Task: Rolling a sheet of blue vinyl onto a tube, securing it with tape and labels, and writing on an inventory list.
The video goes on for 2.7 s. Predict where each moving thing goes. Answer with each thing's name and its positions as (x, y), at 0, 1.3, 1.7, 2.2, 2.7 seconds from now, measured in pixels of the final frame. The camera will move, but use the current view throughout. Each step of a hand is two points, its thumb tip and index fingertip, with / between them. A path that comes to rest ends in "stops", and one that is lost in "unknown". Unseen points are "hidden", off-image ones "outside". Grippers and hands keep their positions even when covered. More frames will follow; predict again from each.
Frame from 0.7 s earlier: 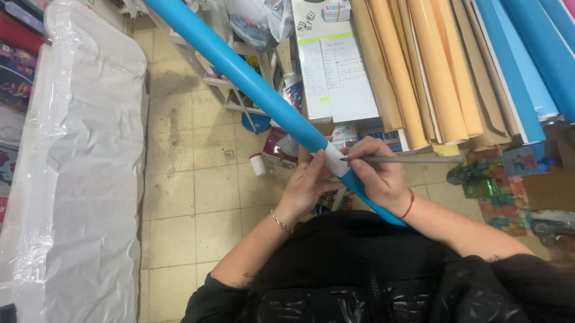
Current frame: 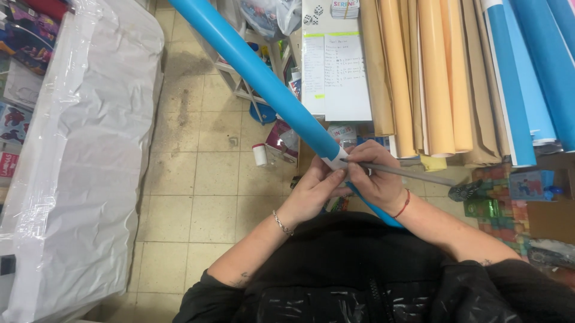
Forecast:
blue vinyl roll with white label: (310, 131) (315, 130) (323, 132) (431, 58) (512, 22)
gray pen: (400, 171) (400, 164) (415, 157) (472, 217) (531, 114)
left hand: (340, 173)/(340, 146) (341, 168)/(340, 142) (343, 166)/(342, 138) (422, 33)/(406, 12) (479, 101)/(461, 65)
right hand: (352, 164)/(353, 159) (356, 160)/(357, 155) (367, 154)/(368, 148) (443, 203)/(459, 159) (521, 89)/(547, 70)

